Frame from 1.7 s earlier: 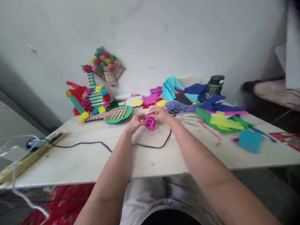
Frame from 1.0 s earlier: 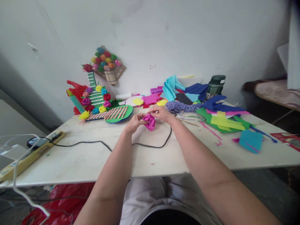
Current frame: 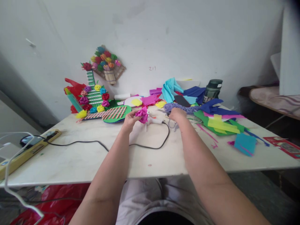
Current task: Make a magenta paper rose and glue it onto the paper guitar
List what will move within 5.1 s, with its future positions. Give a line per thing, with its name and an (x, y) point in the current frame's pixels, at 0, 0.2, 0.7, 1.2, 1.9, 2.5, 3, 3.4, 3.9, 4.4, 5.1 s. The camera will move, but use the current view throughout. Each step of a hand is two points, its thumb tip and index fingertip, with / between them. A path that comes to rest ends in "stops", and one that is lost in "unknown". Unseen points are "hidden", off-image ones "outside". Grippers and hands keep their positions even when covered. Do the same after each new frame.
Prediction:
magenta paper rose: (142, 115) (143, 117) (142, 118) (142, 119) (142, 120) (144, 121) stops
thin wooden stick: hidden hidden (165, 112) (156, 112) (155, 114) (154, 115) (154, 115) (154, 116) (155, 116) (155, 115) (158, 114)
left hand: (142, 117)/(142, 112) (142, 117)/(142, 113) (141, 118)/(142, 115) (141, 119)/(142, 115) (142, 119)/(144, 115) (144, 121)/(146, 117) (143, 121)/(146, 118) stops
right hand: (169, 116)/(170, 114) (169, 119)/(171, 116) (171, 116)/(171, 115) (156, 112)/(161, 117) (155, 114)/(160, 118) (150, 114)/(156, 120) (150, 114)/(156, 119) (147, 116)/(157, 119) (147, 116)/(157, 120) (148, 115)/(155, 119) (148, 115)/(154, 117)

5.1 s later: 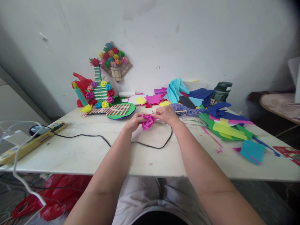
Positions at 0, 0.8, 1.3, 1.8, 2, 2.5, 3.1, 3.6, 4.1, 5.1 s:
left hand: (147, 121)/(149, 118) (147, 121)/(149, 118) (147, 121)/(150, 117) (149, 119)/(150, 117) (149, 119)/(149, 117) (149, 119)/(150, 117) (144, 114)/(149, 115) (147, 114)/(150, 114) (144, 111)/(150, 113) (146, 114)/(144, 112)
right hand: (151, 114)/(157, 116) (151, 114)/(149, 114) (153, 115)/(151, 115) (153, 115)/(151, 115) (153, 115)/(150, 115) (152, 114)/(150, 115) (153, 114)/(151, 115) (153, 113)/(151, 114) (153, 113)/(151, 114) (152, 111)/(148, 110)

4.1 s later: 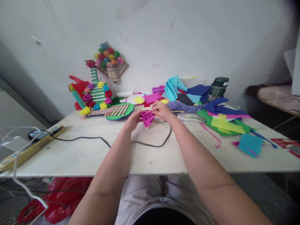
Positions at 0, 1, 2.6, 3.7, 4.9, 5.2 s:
thin wooden stick: (164, 111) (157, 110) hidden (153, 114) stops
left hand: (142, 110)/(148, 112) (144, 113)/(142, 112) (146, 119)/(146, 116) (149, 122)/(149, 119) (146, 116)/(148, 116) (144, 111)/(144, 114)

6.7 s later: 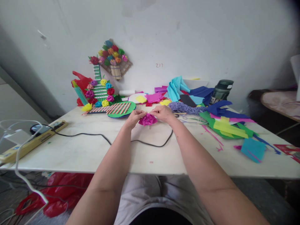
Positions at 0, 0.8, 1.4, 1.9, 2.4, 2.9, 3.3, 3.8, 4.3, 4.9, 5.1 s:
magenta paper rose: (148, 119) (147, 117) (147, 118) (147, 117) (146, 115) (146, 115) (145, 114) (144, 112) (146, 113) (155, 110) (156, 110)
thin wooden stick: (159, 112) (160, 112) (160, 112) (159, 112) (158, 111) (157, 111) (157, 110) (158, 106) (157, 103) (165, 99) (166, 99)
left hand: (148, 113)/(145, 117) (145, 107)/(147, 113) (146, 115)/(148, 112) (148, 116)/(146, 114) (147, 115)/(145, 110) (146, 115)/(145, 110) (145, 114)/(144, 109) (144, 111)/(142, 107) (146, 111)/(144, 108) (141, 107)/(140, 110) (140, 106)/(139, 111)
right hand: (151, 113)/(150, 113) (150, 111)/(149, 112) (151, 112)/(150, 112) (150, 112)/(150, 113) (151, 110)/(151, 111) (152, 111)/(152, 112) (155, 109)/(154, 111) (155, 107)/(157, 113) (154, 109)/(155, 112) (161, 105)/(164, 107) (161, 105)/(165, 107)

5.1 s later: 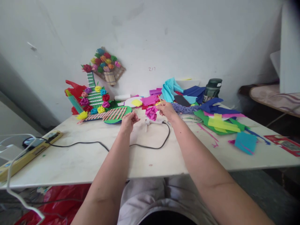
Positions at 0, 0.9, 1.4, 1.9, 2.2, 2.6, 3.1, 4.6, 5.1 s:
magenta paper rose: (151, 113) (153, 112) (153, 113) (151, 115) (150, 119) stops
thin wooden stick: (160, 101) (161, 102) (158, 101) (157, 103) (154, 106) (153, 107) (151, 107) stops
right hand: (156, 107)/(160, 109) (158, 107)/(162, 108) (157, 107)/(162, 109) (154, 109)/(160, 110) (152, 112)/(157, 113) (152, 113)/(156, 114) stops

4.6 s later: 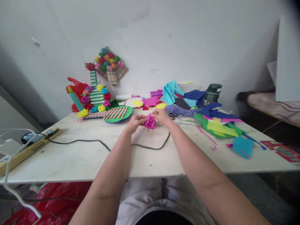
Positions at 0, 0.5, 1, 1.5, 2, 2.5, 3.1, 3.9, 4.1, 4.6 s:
left hand: (149, 119)/(149, 119) (150, 121)/(148, 120) (148, 121)/(148, 120) (147, 119)/(148, 119) (147, 119)/(147, 117) (148, 120)/(148, 119) (147, 120)/(148, 120) (152, 124)/(148, 119) stops
right hand: (151, 114)/(157, 116) (151, 114)/(156, 116) (151, 115)/(150, 113) (151, 114)/(152, 114) (154, 114)/(153, 114) (151, 114)/(157, 118) (152, 116)/(154, 119) (151, 115)/(153, 119) stops

